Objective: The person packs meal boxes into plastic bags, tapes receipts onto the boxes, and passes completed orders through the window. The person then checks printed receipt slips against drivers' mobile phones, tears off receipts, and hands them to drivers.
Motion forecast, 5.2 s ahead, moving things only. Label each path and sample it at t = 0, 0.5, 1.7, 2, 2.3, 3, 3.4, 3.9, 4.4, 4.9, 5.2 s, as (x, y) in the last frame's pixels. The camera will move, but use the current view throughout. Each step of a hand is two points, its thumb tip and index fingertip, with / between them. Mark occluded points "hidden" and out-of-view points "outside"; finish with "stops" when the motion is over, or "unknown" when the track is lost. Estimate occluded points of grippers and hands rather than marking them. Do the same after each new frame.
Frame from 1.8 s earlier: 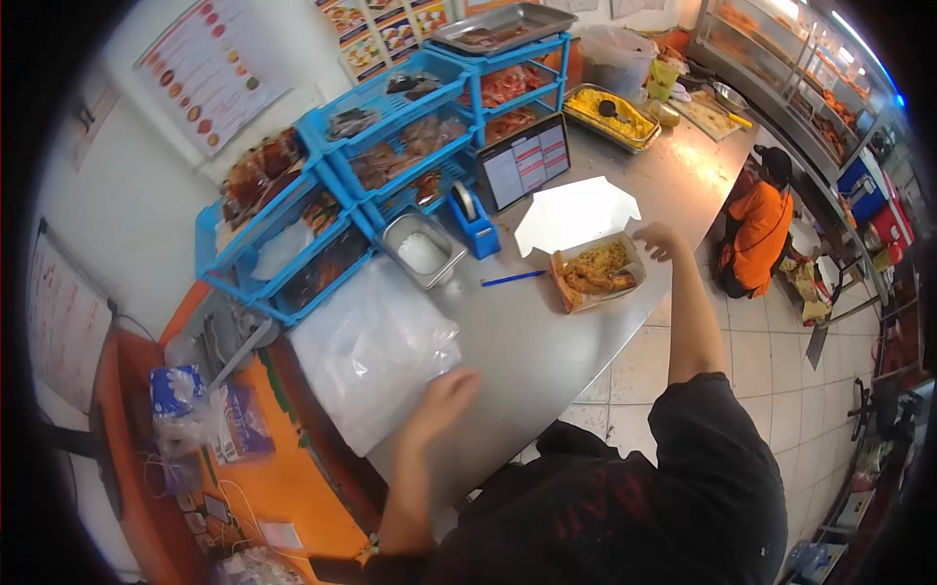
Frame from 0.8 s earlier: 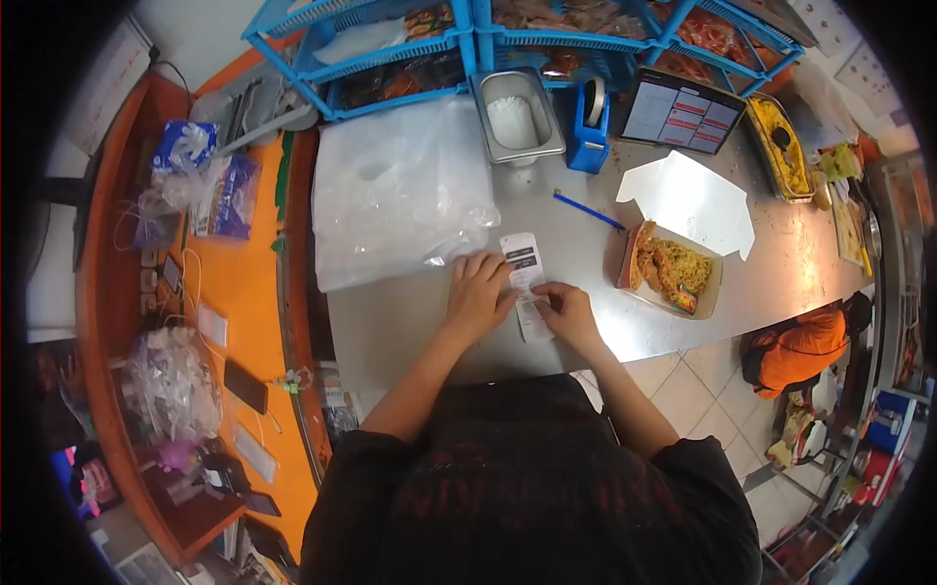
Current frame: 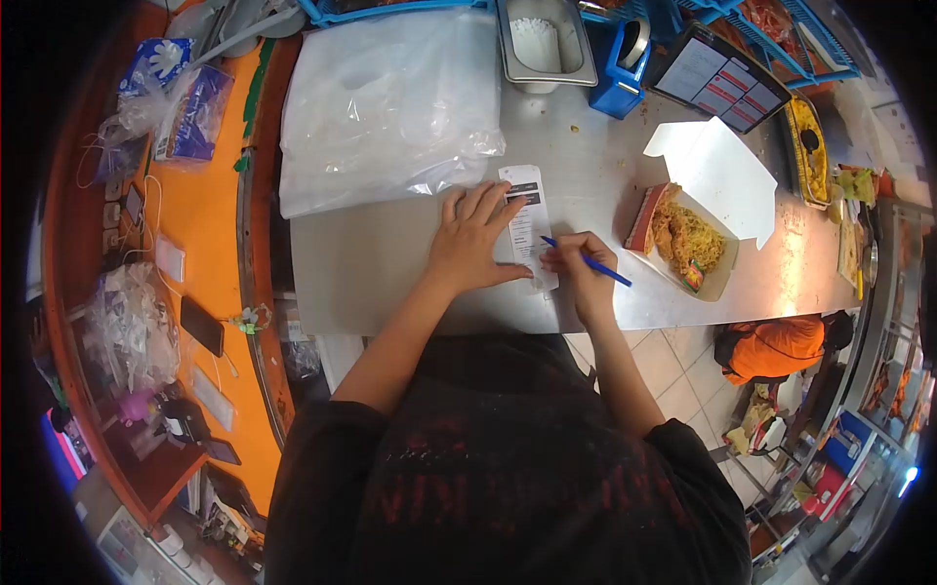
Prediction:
cardboard meal box: (688, 234) (688, 234) (688, 234) (688, 234) (688, 234) (688, 234) (688, 234) (688, 234) (660, 239) (673, 258) (658, 262)
short order receipt: (530, 227) (527, 225) (540, 229) (536, 230) (533, 230) (531, 226) (531, 228) (531, 231) (553, 236) stops
blue pen: (589, 262) (569, 263) (583, 289) (594, 294) (590, 323) (559, 285) (559, 287) (554, 179) stops
right hand: (565, 239)/(559, 245) (542, 250)/(548, 253) (602, 296)/(630, 246) (610, 292)/(635, 247) (599, 298)/(598, 272) (538, 270)/(547, 279) (540, 272)/(550, 284) (575, 261)/(579, 227) (748, 207)/(747, 198) (753, 247)/(756, 228) (701, 293)/(711, 272)

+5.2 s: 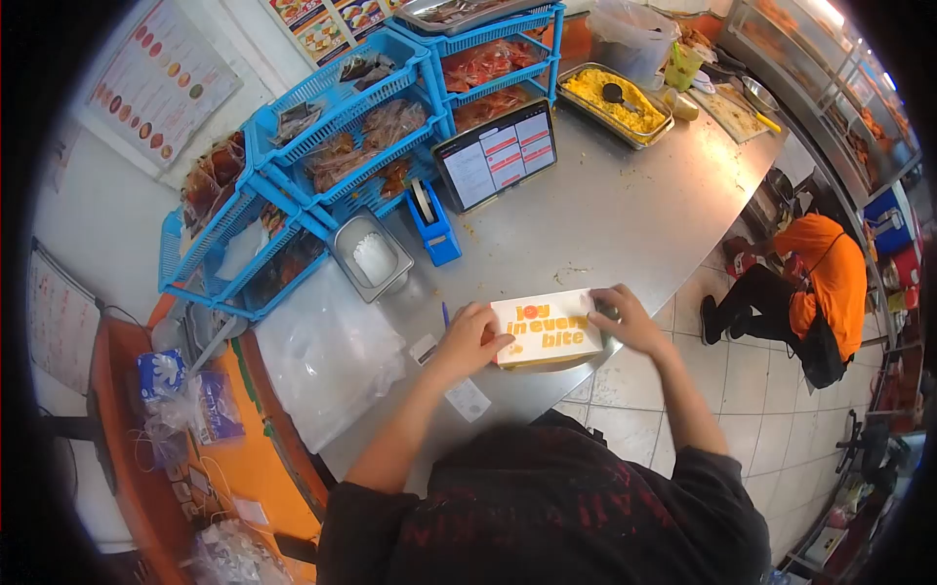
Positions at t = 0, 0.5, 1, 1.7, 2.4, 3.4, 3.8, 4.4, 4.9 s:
cardboard meal box: (546, 329) (545, 333) (544, 334) (518, 331) (533, 328) (522, 335) stops
short order receipt: (454, 383) (454, 383) (454, 383) (454, 383) (454, 383) (439, 386) (391, 400) (412, 363) (401, 370)
left hand: (510, 346)/(498, 322) (507, 337)/(498, 340) (512, 377)/(518, 359) (545, 366)/(545, 349) (548, 360)/(549, 349) (419, 366)/(410, 359) (380, 375)/(375, 368) (412, 358)/(411, 348) (404, 366)/(395, 353)
right hand: (590, 321)/(595, 295) (585, 323)/(594, 310) (593, 360)/(587, 331) (434, 233)/(440, 238) (574, 297)/(574, 263) (483, 279)/(491, 243) (443, 243)/(451, 251) (422, 257)/(435, 240) (452, 232)/(449, 241)

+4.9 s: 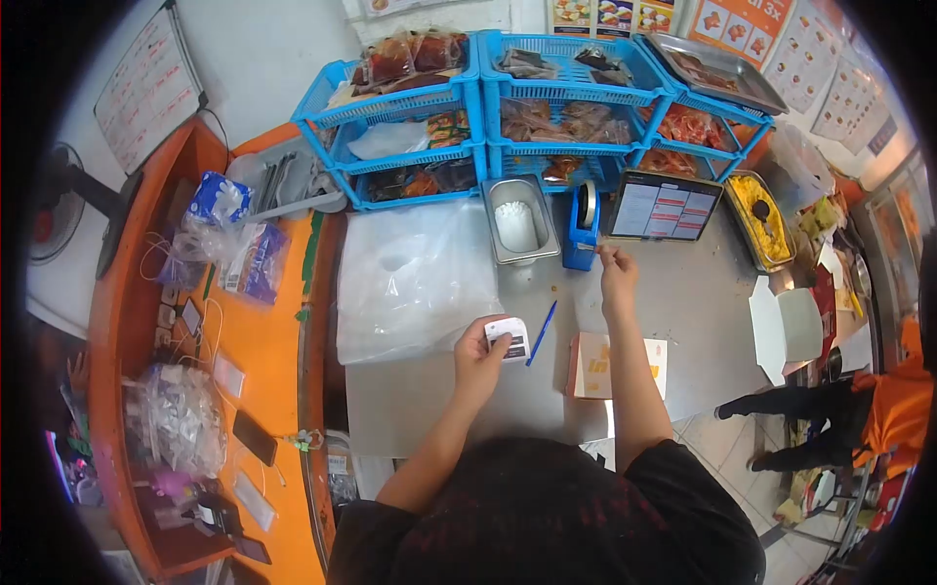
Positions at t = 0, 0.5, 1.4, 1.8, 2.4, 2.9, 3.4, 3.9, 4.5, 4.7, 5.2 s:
short order receipt: (508, 339) (515, 348) (513, 349) (518, 348) (517, 317) (516, 295) (586, 298) (551, 324) (481, 353) (491, 349) (618, 376)
left hand: (507, 337)/(505, 320) (515, 345)/(513, 329) (514, 345)/(513, 330) (519, 343)/(517, 328) (562, 318)/(575, 266) (562, 293)/(585, 247) (588, 300)/(558, 233) (553, 322)/(523, 263) (478, 342)/(457, 309) (490, 336)/(469, 304) (572, 342)/(560, 325)
right hand: (603, 248)/(595, 253) (598, 232)/(595, 240) (585, 257)/(583, 268) (586, 258)/(589, 268) (582, 260)/(590, 270) (600, 265)/(604, 269) (615, 292)/(618, 287) (632, 235)/(635, 224) (581, 249)/(580, 257) (580, 258)/(584, 271) (651, 391)/(652, 341)

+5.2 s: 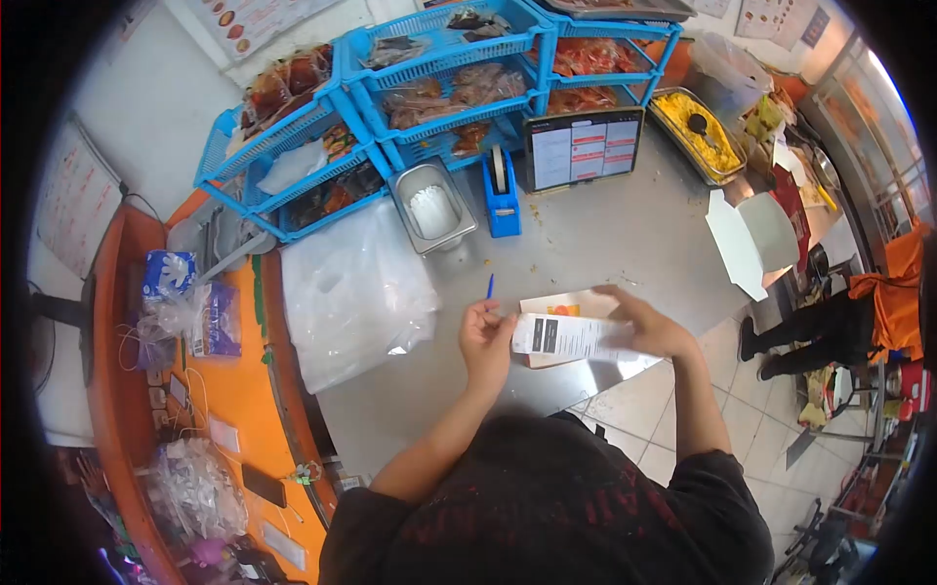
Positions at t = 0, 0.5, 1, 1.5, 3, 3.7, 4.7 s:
cardboard meal box: (568, 322) (570, 348) (585, 347) (581, 344) hidden hidden hidden
short order receipt: (568, 338) (570, 337) (587, 342) (568, 332) hidden hidden hidden
clear plastic bag: hidden hidden hidden hidden (361, 310) (270, 397) (337, 415)
left hand: (510, 316)/(492, 301) (516, 323)/(506, 315) (580, 354)/(584, 321) (579, 378)/(618, 339) (360, 311)/(338, 274) (288, 447)/(302, 440) (275, 462)/(239, 471)
right hand: (609, 346)/(597, 292) (614, 342)/(626, 311) (615, 339)/(627, 318) (647, 357)/(646, 306) (331, 258)/(340, 256) (266, 342)/(279, 337) (335, 396)/(342, 404)

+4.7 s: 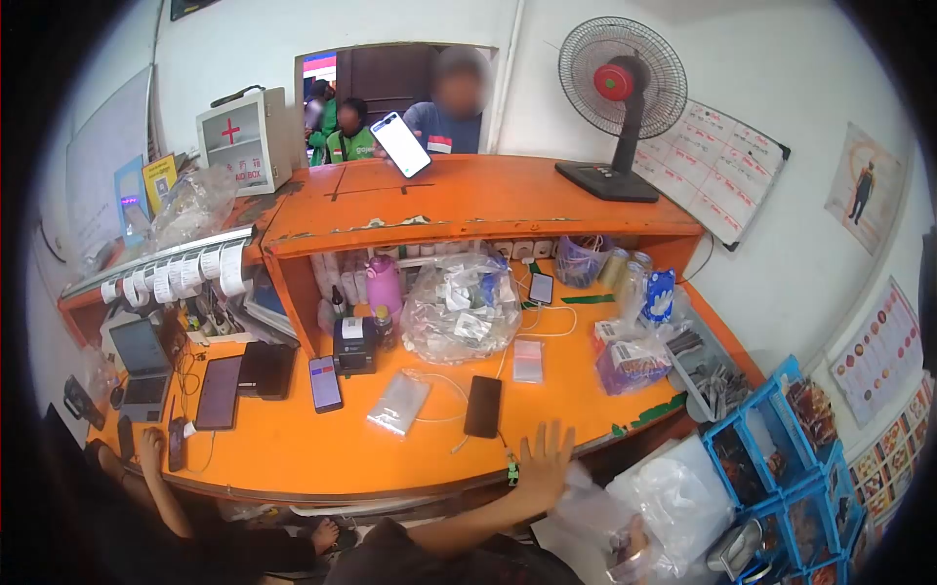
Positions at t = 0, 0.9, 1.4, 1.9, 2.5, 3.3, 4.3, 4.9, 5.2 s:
clear plastic bag: (608, 524) (566, 471) (470, 515) (320, 419) (279, 393) (245, 421) (331, 413) stops
left hand: (583, 479)/(568, 434) (481, 454)/(487, 447) (335, 496)/(363, 497) (260, 382)/(259, 368) (205, 302)/(185, 292) (202, 402)/(207, 344) (160, 310)/(142, 298) (137, 306)/(131, 313) (133, 303)/(121, 298)
right hand: (632, 525)/(619, 528) (667, 471)/(664, 463) (595, 459)/(563, 481) (371, 396)/(342, 391) (293, 363)/(295, 368) (256, 386)/(254, 399) (351, 346)/(349, 361) stops

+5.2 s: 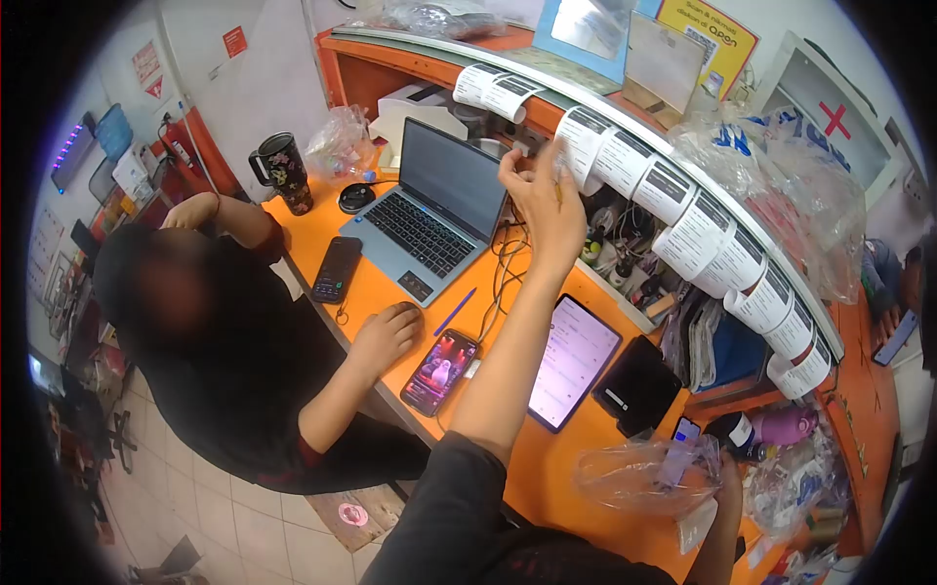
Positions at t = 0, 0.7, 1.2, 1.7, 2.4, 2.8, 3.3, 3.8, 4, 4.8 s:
clear plastic bag: (649, 475) (652, 476) (648, 490) (677, 506) (709, 547) stops
long printed receipt strip: (741, 430) (741, 430) (741, 430) (740, 452) (737, 493) (755, 533) (758, 535) (755, 497) (758, 500) (778, 509)
left hand: (561, 172)/(534, 139) (489, 119)/(466, 106) (634, 369)/(634, 368) (641, 540)/(660, 522) (714, 510)/(715, 494) (793, 494)/(797, 485) (806, 492)/(808, 487) (839, 440)/(840, 435) (847, 429)/(849, 415) (859, 460)/(862, 415)
right hand: (724, 446)/(709, 451) (726, 441)/(712, 448) (705, 469)/(697, 487) (739, 421)/(741, 418) (745, 496)/(762, 472) (730, 572)/(769, 532) (732, 575)/(764, 537) (676, 581)/(678, 567) outside/(669, 579) outside/(682, 578)

